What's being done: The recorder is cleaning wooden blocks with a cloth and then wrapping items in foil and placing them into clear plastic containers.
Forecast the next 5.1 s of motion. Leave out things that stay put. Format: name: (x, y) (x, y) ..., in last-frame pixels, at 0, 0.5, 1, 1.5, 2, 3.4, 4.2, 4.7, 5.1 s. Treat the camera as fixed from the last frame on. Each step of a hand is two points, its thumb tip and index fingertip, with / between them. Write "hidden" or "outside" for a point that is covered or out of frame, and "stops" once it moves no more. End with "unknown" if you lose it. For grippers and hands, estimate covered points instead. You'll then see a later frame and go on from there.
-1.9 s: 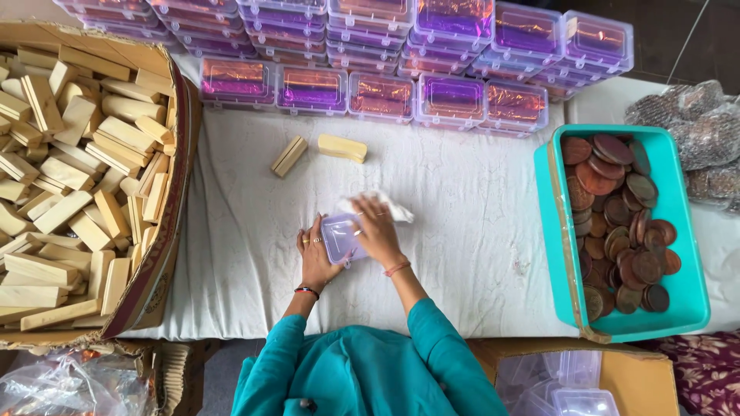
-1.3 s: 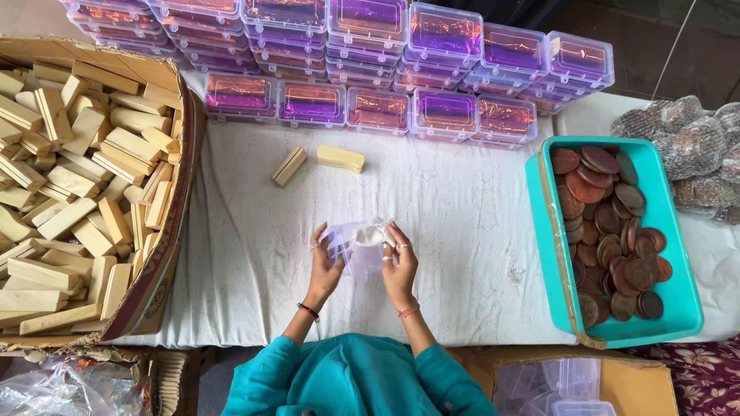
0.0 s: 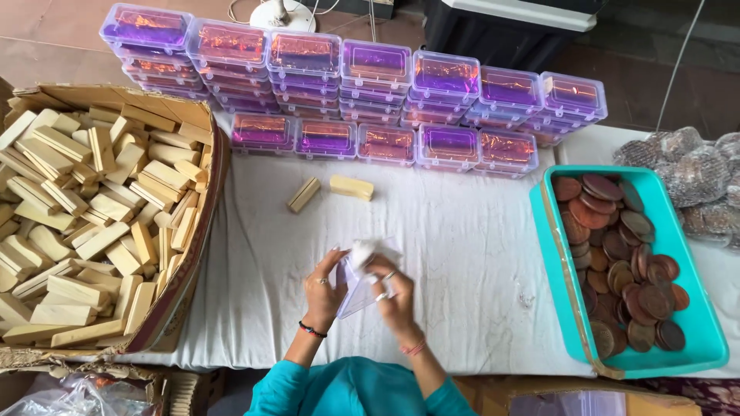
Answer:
clear plastic hinged container: (361, 282) (371, 260) (389, 240) (382, 225) (361, 228) (387, 232) (378, 235) (361, 218) (365, 225)
white cloth: (368, 254) (362, 232) (378, 205) (338, 223) (376, 215) (370, 192) (370, 189) (386, 191) (383, 193)
left hand: (339, 270)/(332, 249) (348, 250)/(332, 218) (388, 231)/(374, 187) (339, 220)/(333, 204) (328, 219)/(331, 205) (364, 222)/(367, 208) (360, 226)/(361, 208) (334, 212)/(338, 196) (343, 214)/(352, 204)
right hand: (375, 277)/(366, 268) (364, 253)/(360, 235) (396, 214)/(389, 201) (354, 243)/(347, 236) (382, 243)/(372, 231) (374, 218)/(369, 196) (378, 206)/(374, 195) (400, 211)/(395, 198) (396, 216)/(393, 204)

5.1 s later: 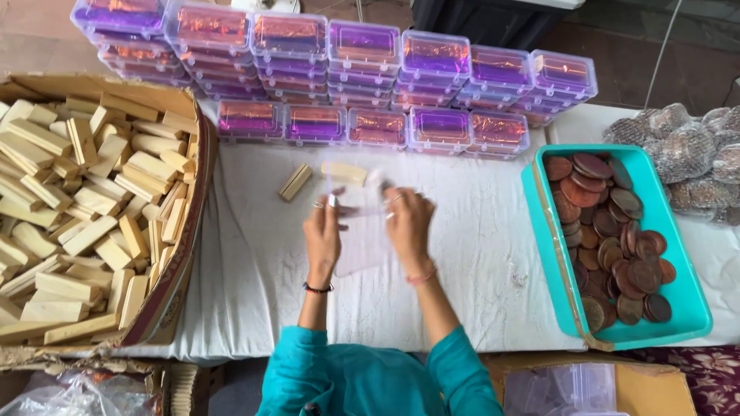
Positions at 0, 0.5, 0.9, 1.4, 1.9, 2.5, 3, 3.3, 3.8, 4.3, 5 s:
clear plastic hinged container: (360, 215) (349, 198) (360, 204) (367, 207) (368, 197) (351, 195) (356, 204) (363, 200) (371, 216) (355, 202) (364, 226)
white cloth: (378, 183) (371, 209) (368, 218) (376, 243) (353, 232) (379, 225) (375, 227) (353, 251) (382, 230) (353, 260) (407, 251)
left hand: (337, 204)/(347, 194) (313, 201)/(332, 193) (326, 199)/(342, 194) (334, 205)/(340, 194) (328, 206)/(340, 200) (308, 205)/(324, 200) (314, 209)/(329, 206) (319, 206)/(334, 204) (334, 206)/(344, 203) (321, 207)/(329, 200) (329, 207)/(373, 215)
right hand: (391, 205)/(388, 193) (372, 237)/(366, 222) (381, 239)/(377, 233) (378, 241)/(381, 243) (354, 237)/(346, 225) (373, 235)/(382, 231) (378, 233)/(373, 223) (359, 259)/(350, 251) (393, 240)/(387, 228) (354, 280)/(348, 261) (418, 262)/(415, 238)

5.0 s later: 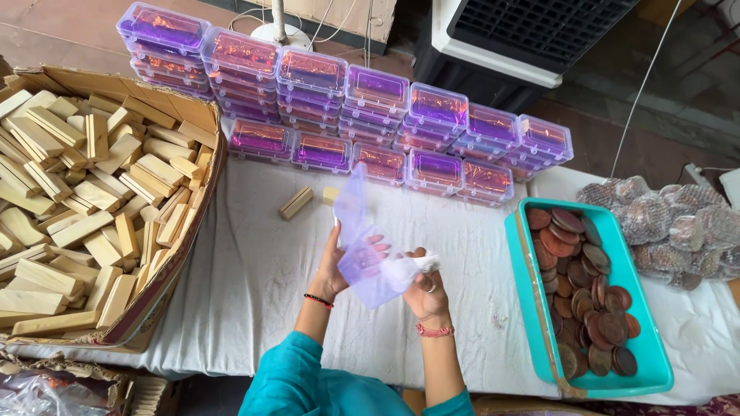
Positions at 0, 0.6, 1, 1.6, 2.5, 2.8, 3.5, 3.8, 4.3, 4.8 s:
clear plastic hinged container: (364, 245) (352, 228) (350, 231) (363, 234) (347, 224) (368, 218) (352, 213) (285, 237) (252, 254) (244, 259)
white cloth: (407, 268) (402, 227) (438, 232) (351, 261) (393, 235) (406, 210) (375, 317) (390, 336) (395, 334) (401, 322)
left hand: (333, 224)/(373, 236) (318, 218)/(331, 224) (323, 217)/(346, 224) (342, 219)/(368, 216) (336, 219)/(357, 200) (363, 222)/(382, 206) (370, 238)/(366, 226) (303, 250)/(286, 231) (275, 284)/(250, 256) (245, 382)/(198, 395)
right hand: (418, 279)/(415, 257) (407, 255)/(410, 227) (441, 242)/(441, 230) (360, 279)/(353, 263) (383, 252)/(391, 226) (400, 227)/(411, 198) (384, 298)/(371, 306) (396, 322)/(382, 331) (401, 321)/(387, 329) (403, 305)/(394, 322)

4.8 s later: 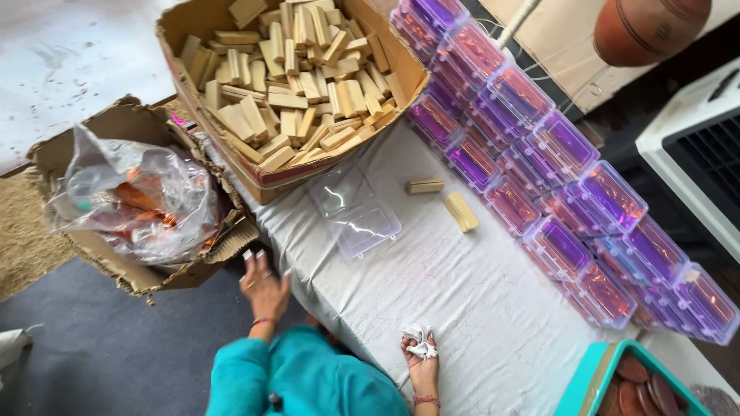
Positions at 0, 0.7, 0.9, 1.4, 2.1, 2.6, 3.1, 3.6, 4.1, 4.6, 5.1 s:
white cloth: (420, 343) (425, 325) (436, 304) (331, 147) (305, 156) stops
orange and silver foil sheet: hidden hidden hidden hidden hidden hidden hidden (164, 214) (227, 199) (392, 264) (485, 333)
left hand: (290, 274)/(260, 253) (231, 317)/(196, 314) (184, 248)/(143, 248) (242, 258)/(241, 255) (218, 230)/(211, 220) (235, 231)/(230, 230) (219, 230)/(216, 236) (162, 216)/(158, 215) (197, 181)/(201, 176) (387, 232)/(385, 230) (465, 323)/(475, 303)
right hand: (433, 333)/(416, 338) (438, 311)/(422, 312) (451, 298)/(431, 298) (333, 151)/(335, 145) (322, 143)/(319, 150) (320, 141)/(316, 149) (319, 142)/(316, 150) (323, 143)/(320, 150) (297, 182)/(299, 167) (410, 275)/(415, 281) (511, 354)/(503, 347)

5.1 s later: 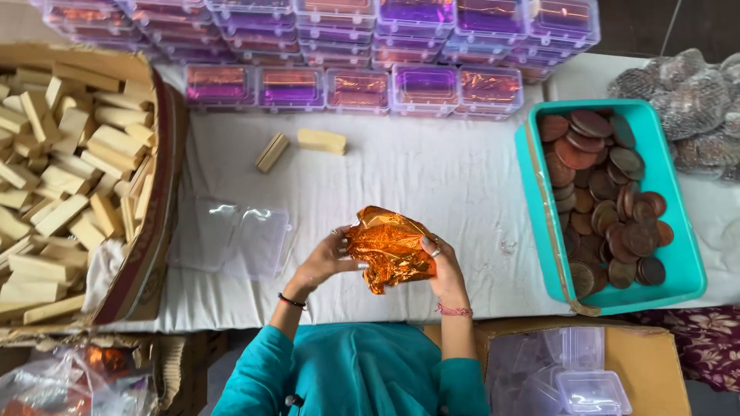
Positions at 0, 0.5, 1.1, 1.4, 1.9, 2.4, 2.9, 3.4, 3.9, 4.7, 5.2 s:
orange and silver foil sheet: (390, 246) (389, 212) (362, 218) (364, 221) (362, 224) (415, 197) (358, 235) (362, 217) (363, 220) (362, 215) (368, 215)
left hand: (362, 262)/(361, 231) (357, 217)/(355, 208) (324, 212)/(328, 222) (329, 221)/(325, 239) (315, 224)/(318, 228) (300, 226)/(300, 232) (328, 249)/(325, 247) (330, 229)/(319, 215) (377, 221)/(367, 195) (365, 219)/(331, 191) (379, 222)/(368, 196)
right hand: (424, 239)/(417, 237) (416, 215)/(401, 213) (389, 218)/(384, 218) (400, 214)/(391, 211) (394, 221)/(399, 235) (445, 206)/(445, 212) (366, 278)/(361, 260) (367, 232)/(381, 206) (381, 233)/(390, 206) (367, 200)/(372, 175) (382, 201)/(383, 178)

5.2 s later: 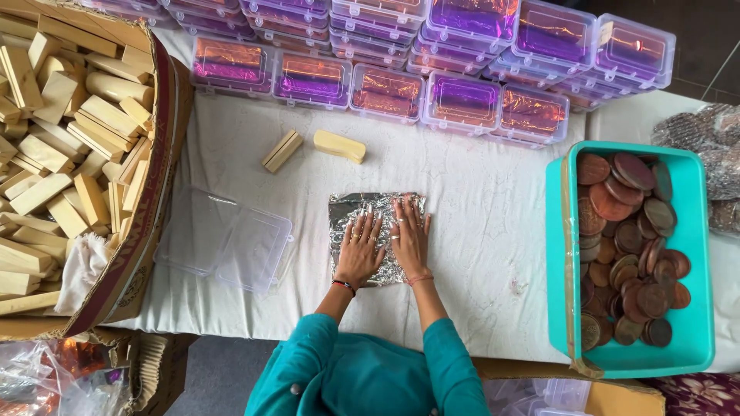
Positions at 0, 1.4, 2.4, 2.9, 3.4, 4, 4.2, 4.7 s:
orange and silver foil sheet: (376, 237) (380, 234) (380, 248) (377, 255) (376, 255) (379, 242) stops
pale wooden block: (339, 146) (380, 212) (381, 237) (371, 250) (369, 253) hidden hidden hidden
left hand: (386, 246)/(378, 216) (380, 234)/(365, 217) (368, 246)/(369, 222) (380, 300)/(382, 270) (367, 288)/(372, 279) (373, 247)/(374, 241) (371, 235)/(373, 230) (368, 235)/(362, 224)
right hand: (392, 224)/(398, 200) (400, 223)/(395, 203) (390, 248)/(394, 227) (392, 253)/(392, 242) (395, 254)/(393, 248) (388, 282)/(398, 258) (392, 252)/(398, 244) (397, 234)/(399, 228)

